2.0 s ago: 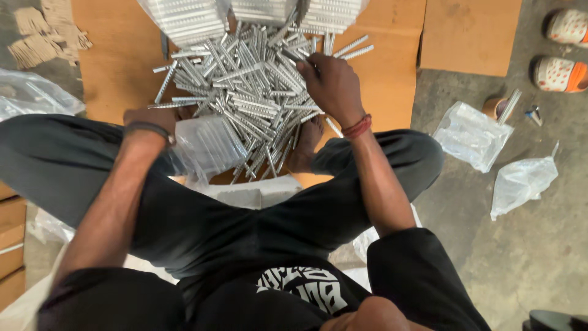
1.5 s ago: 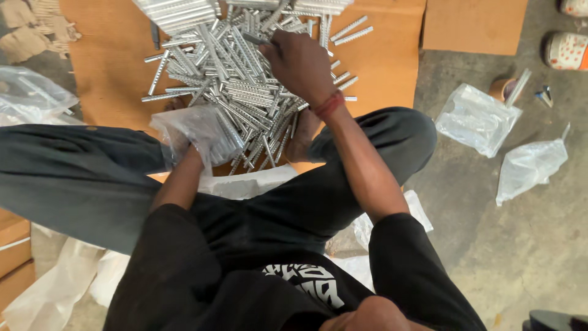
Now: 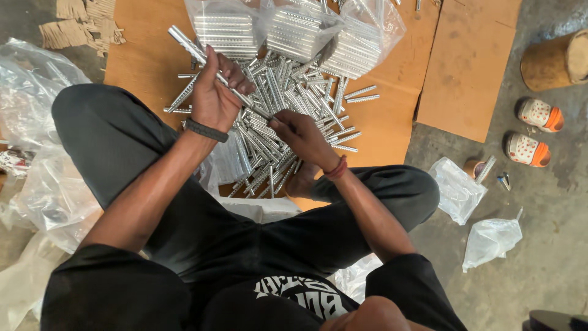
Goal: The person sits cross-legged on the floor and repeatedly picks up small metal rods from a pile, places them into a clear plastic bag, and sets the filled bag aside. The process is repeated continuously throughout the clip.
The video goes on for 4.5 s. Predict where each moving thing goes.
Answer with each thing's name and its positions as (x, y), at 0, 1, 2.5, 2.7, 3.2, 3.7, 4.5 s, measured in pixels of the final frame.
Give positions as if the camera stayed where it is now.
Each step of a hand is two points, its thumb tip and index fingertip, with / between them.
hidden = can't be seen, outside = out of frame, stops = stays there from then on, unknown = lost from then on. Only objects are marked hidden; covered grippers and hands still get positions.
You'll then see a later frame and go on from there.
dark metal hand tool: (264, 115) (242, 174) (247, 148) (249, 148) (286, 109) (268, 109) (277, 120)
perforated silver rod: hidden hidden hidden hidden (202, 23) (229, 55) (261, 71)
left hand: (202, 48)/(220, 74) (220, 122)/(215, 113) (217, 174)/(211, 170) (202, 166)/(195, 159) (218, 70)/(223, 52) (232, 56)/(242, 64) (266, 68)/(271, 85)
right hand: (272, 123)/(274, 130) (247, 175)/(249, 190) (250, 154)/(249, 168) (253, 152)/(251, 165) (285, 112)/(283, 126) (271, 116)/(282, 128) (284, 112)/(280, 131)

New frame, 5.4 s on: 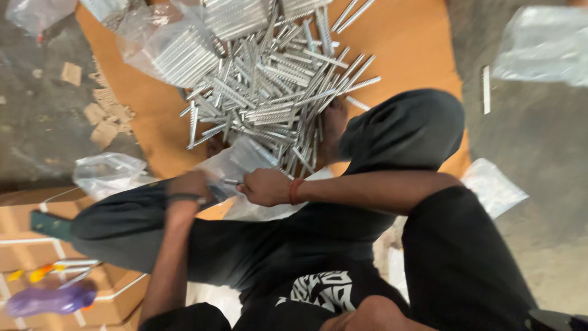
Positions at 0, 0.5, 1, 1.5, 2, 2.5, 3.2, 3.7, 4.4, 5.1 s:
clear plastic bag of rods: (237, 165) (246, 154) (236, 161) (231, 172) (234, 172) (234, 172) (234, 172) (234, 172) (238, 160) (236, 173)
dark metal hand tool: (233, 183) (228, 170) (229, 181) (233, 178) (216, 112) (212, 113) (238, 144) (247, 174) (238, 170) (226, 131)
perforated silver rod: hidden hidden hidden hidden (135, 99) (143, 91) (153, 96) hidden hidden hidden
left hand: (208, 190)/(203, 182) (249, 177)/(245, 174) (245, 169)/(241, 169) (205, 187)/(204, 186) (167, 122)/(161, 103) (181, 103)/(175, 95) (163, 88)/(157, 80) (218, 144)/(215, 142) (261, 171)/(257, 167) (159, 158)/(148, 155)
right hand: (240, 189)/(253, 189) (233, 180)/(245, 176) (236, 188)/(248, 186) (233, 180)/(246, 179) (221, 123)/(245, 126) (213, 124)/(237, 128) (239, 138)/(246, 155) (248, 177)/(260, 185) (237, 176)/(252, 177) (227, 140)/(240, 152)

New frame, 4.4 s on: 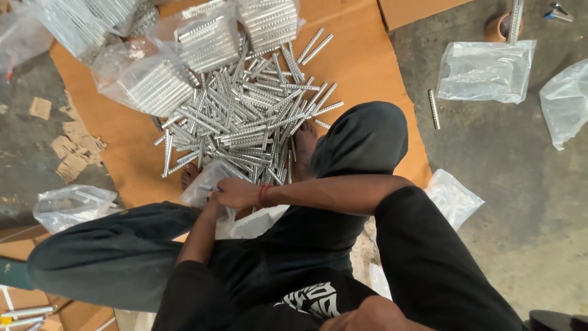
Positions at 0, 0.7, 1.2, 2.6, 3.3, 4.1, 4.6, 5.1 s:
clear plastic bag of rods: (211, 182) (210, 193) (210, 193) (210, 193) (207, 186) (217, 193) stops
dark metal hand tool: (211, 189) (197, 147) (191, 135) (217, 188) (204, 184) (198, 157) (179, 129) (195, 139)
perforated silver rod: hidden (139, 178) (133, 114) hidden hidden hidden hidden hidden
perforated silver rod: hidden hidden hidden hidden hidden (180, 195) (157, 127) (181, 149)
left hand: (236, 193)/(232, 190) (129, 180)/(117, 177) (150, 127)/(147, 112) (197, 149)/(189, 151) (231, 192)/(224, 184) (177, 172)/(178, 173) (154, 133)/(166, 118) (183, 152)/(180, 138)
right hand: (210, 195)/(225, 196) (197, 155)/(211, 167) (192, 140)/(208, 149) (220, 194)/(235, 197) (210, 193)/(222, 191) (199, 160)/(212, 163) (184, 138)/(204, 146) (199, 145)/(199, 138)

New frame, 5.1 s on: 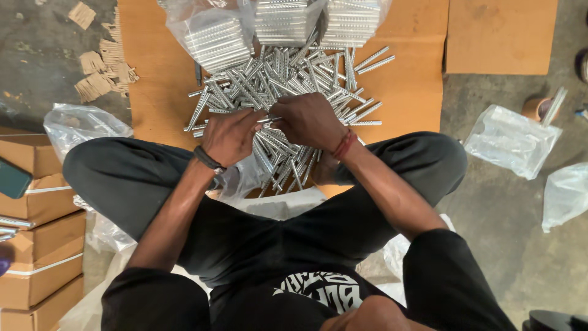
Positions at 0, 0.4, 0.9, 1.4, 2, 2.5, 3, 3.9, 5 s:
dark metal hand tool: (275, 118) (312, 85) (316, 76) (303, 79) (304, 74) (294, 85) (281, 112) (264, 122) (275, 159)
perforated silver rod: (257, 121) (221, 121) hidden hidden hidden hidden hidden hidden hidden
perforated silver rod: hidden hidden hidden hidden hidden (237, 134) (227, 95) (222, 100) hidden
left hand: (256, 125)/(262, 111) (243, 120)/(247, 111) (261, 117)/(278, 106) (240, 177)/(239, 173) (257, 172)/(254, 170) (235, 143)/(239, 146) (214, 83)/(226, 83) (197, 86)/(216, 93) (246, 108)/(236, 102)
right hand: (276, 124)/(279, 118) (318, 90)/(331, 97) (321, 84)/(335, 91) (314, 86)/(319, 94) (312, 86)/(319, 93) (303, 91)/(313, 98) (280, 119)/(286, 118) (264, 130)/(269, 129) (276, 157)/(273, 169)

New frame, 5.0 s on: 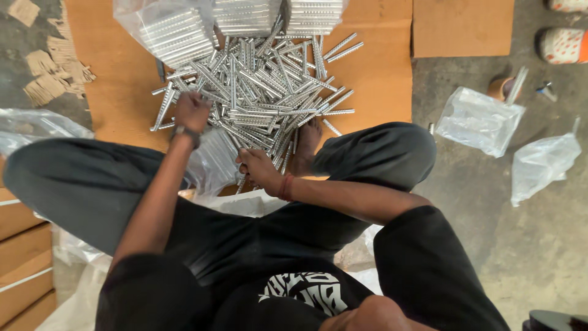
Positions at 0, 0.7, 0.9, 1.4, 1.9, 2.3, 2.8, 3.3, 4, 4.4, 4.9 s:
clear plastic bag of rods: (215, 162) (212, 166) (212, 163) (209, 167) (209, 167) (209, 167) (209, 167) (209, 167) (209, 167) (199, 162) (206, 154)
dark metal hand tool: (242, 153) (230, 138) (230, 139) (226, 124) (214, 90) (223, 96) (227, 99) (235, 111) (231, 154) (212, 160) (196, 146)
perforated silver rod: hidden hidden hidden hidden (152, 33) (167, 48) (195, 60) (209, 65) hidden hidden hidden
left hand: (209, 101)/(198, 96) (232, 162)/(227, 160) (227, 162)/(221, 160) (146, 127)/(148, 127) (176, 59)/(180, 53) (199, 69)/(199, 60) (218, 75)/(223, 81) (206, 58)/(213, 70) (208, 59)/(186, 62) (196, 169)/(192, 175) (222, 157)/(220, 157)
right hand: (243, 151)/(241, 163) (235, 135)/(233, 148) (233, 135)/(232, 148) (234, 116)/(231, 126) (223, 102)/(221, 114) (223, 102)/(229, 99) (231, 96)/(227, 111) (235, 103)/(237, 122) (233, 157)/(244, 162) (220, 165)/(231, 177) (202, 147)/(213, 160)

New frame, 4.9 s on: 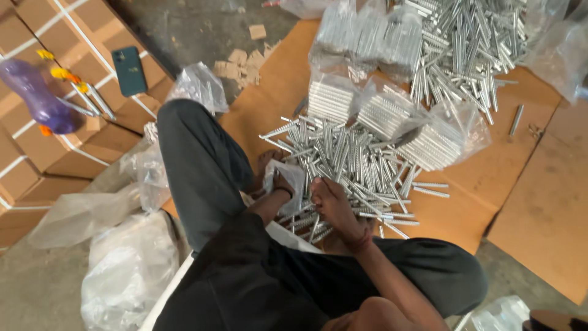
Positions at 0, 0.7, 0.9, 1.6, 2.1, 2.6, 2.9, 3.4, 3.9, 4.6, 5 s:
dark metal hand tool: (312, 175) (337, 171) (334, 172) (364, 155) (383, 157) (369, 174) (445, 170) (416, 172) (391, 162) (381, 162) (378, 163)
perforated silver rod: hidden hidden hidden (347, 136) (346, 143) (346, 165) (332, 151) hidden hidden hidden hidden
left hand: (293, 195)/(291, 193) (264, 192)/(269, 190) (239, 183)/(243, 182) (336, 142)/(342, 141) (342, 144)/(343, 140) (348, 161)/(339, 164) (331, 151)/(319, 156) (290, 162)/(295, 157) (285, 182)/(289, 182) (284, 193)/(282, 191) (274, 190)/(272, 188)
right hand: (316, 179)/(313, 192) (334, 176)/(332, 189) (332, 179)/(331, 191) (360, 164)/(359, 170) (381, 165)/(386, 159) (377, 184)/(380, 183) (437, 176)/(441, 171) (414, 175)/(419, 170) (390, 168)/(398, 165) (380, 167)/(389, 166) (377, 169)/(386, 171)

